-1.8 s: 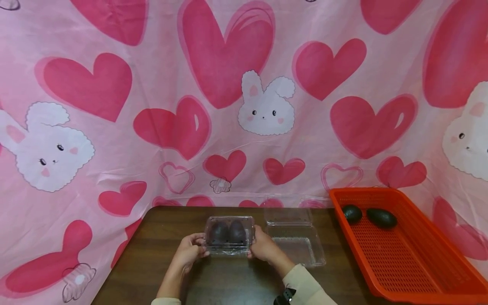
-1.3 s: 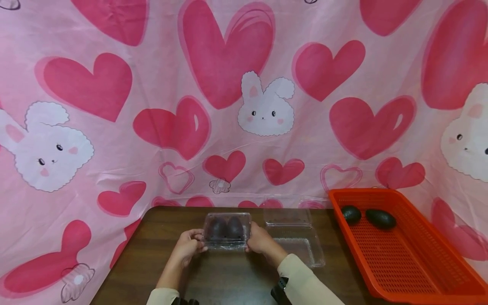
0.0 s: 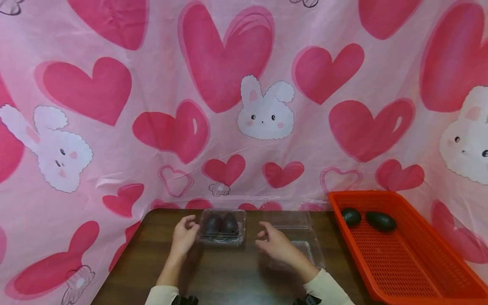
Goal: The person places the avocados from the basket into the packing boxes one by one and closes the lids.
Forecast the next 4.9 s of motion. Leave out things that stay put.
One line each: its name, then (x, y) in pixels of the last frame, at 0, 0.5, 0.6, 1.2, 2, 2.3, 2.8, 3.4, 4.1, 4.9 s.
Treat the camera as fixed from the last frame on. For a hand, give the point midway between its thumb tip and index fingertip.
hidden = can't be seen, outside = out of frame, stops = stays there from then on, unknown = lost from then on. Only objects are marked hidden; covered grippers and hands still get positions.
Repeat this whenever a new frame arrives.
left hand: (195, 223) (219, 220) (223, 221) (255, 233) (270, 248) stops
right hand: (257, 236) (288, 226) (293, 225) (342, 208) (376, 190) (376, 196) (376, 209) (377, 215) (378, 220) (379, 223)

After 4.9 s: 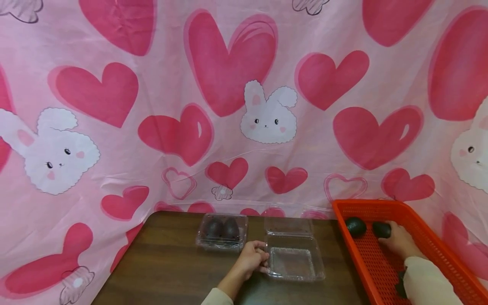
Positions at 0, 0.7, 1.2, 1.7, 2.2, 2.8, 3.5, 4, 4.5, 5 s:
dark green avocado: (382, 230) (384, 224) (379, 219) (365, 211) (349, 222) (323, 234) (304, 245) (293, 251) (287, 256) (282, 256)
right hand: (387, 235) (386, 229) (382, 219) (367, 211) (349, 221) (323, 232) (301, 245) (291, 252) (286, 254) (283, 255)

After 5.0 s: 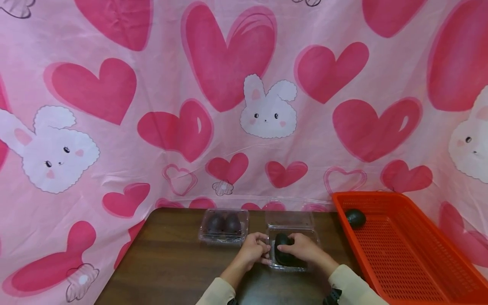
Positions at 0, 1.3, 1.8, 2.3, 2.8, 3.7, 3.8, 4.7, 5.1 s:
right hand: (284, 248) (300, 236) (318, 221) (337, 204) (349, 206) (356, 216) (355, 217) (356, 222) (358, 222)

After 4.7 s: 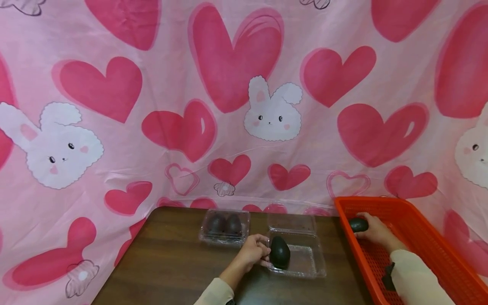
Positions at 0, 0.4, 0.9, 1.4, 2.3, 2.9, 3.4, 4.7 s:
dark green avocado: (358, 225) (361, 224) (365, 222) (369, 220) (358, 218) (335, 226) (313, 236) (300, 250)
right hand: (358, 227) (360, 227) (367, 224) (369, 218) (358, 214) (335, 222) (314, 230) (299, 244)

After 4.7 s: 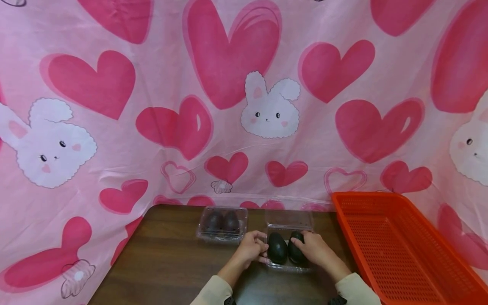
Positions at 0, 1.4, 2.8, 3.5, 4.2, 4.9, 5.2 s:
left hand: (269, 246) (269, 246) (269, 246) (269, 246) (269, 246) (262, 234) (263, 227)
right hand: (297, 241) (309, 214) (309, 212) (311, 197) (314, 199) (317, 218) (318, 229)

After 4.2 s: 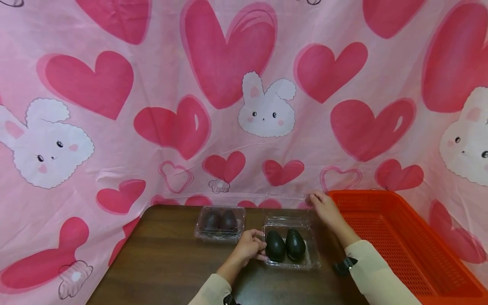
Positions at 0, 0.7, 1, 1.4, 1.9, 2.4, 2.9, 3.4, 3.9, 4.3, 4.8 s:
dark green avocado: (275, 247) (275, 247) (275, 247) (275, 247) (275, 247) (275, 247) (275, 247) (275, 247) (276, 244) (274, 238) (270, 231)
dark green avocado: (295, 245) (295, 245) (295, 245) (295, 245) (295, 245) (295, 245) (295, 245) (295, 245) (294, 242) (293, 237) (289, 229)
left hand: (267, 243) (260, 232) (260, 225) (265, 232) (268, 242) (267, 251) (266, 252) (267, 253) (267, 252) (265, 247) (260, 238)
right hand: (310, 197) (314, 215) (314, 226) (314, 239) (315, 252) (318, 253) (316, 257) (316, 258) (315, 257) (316, 246) (312, 238)

